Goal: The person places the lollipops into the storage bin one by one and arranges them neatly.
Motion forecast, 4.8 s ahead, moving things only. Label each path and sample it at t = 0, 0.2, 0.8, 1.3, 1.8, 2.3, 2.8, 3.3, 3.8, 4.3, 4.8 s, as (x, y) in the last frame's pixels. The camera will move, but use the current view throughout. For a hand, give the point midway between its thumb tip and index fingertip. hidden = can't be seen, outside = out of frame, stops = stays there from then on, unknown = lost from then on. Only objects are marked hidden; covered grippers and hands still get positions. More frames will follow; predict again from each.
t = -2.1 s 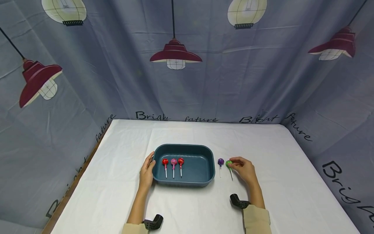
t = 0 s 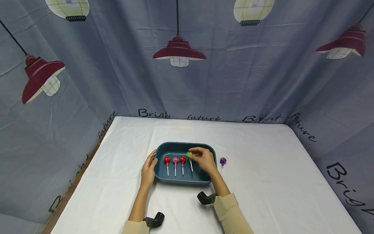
right hand: (194, 153) (194, 154) (195, 158) (195, 159) (195, 160) (196, 155) (215, 144) (231, 152) (230, 157) stops

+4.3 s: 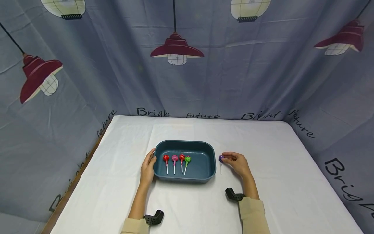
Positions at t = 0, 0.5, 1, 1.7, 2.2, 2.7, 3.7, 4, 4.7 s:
purple lollipop: (221, 161) (224, 160) (224, 153) (203, 154) (196, 156) (195, 158) (195, 160) stops
right hand: (227, 157) (230, 156) (229, 148) (208, 149) (201, 152) (200, 153) (198, 156) stops

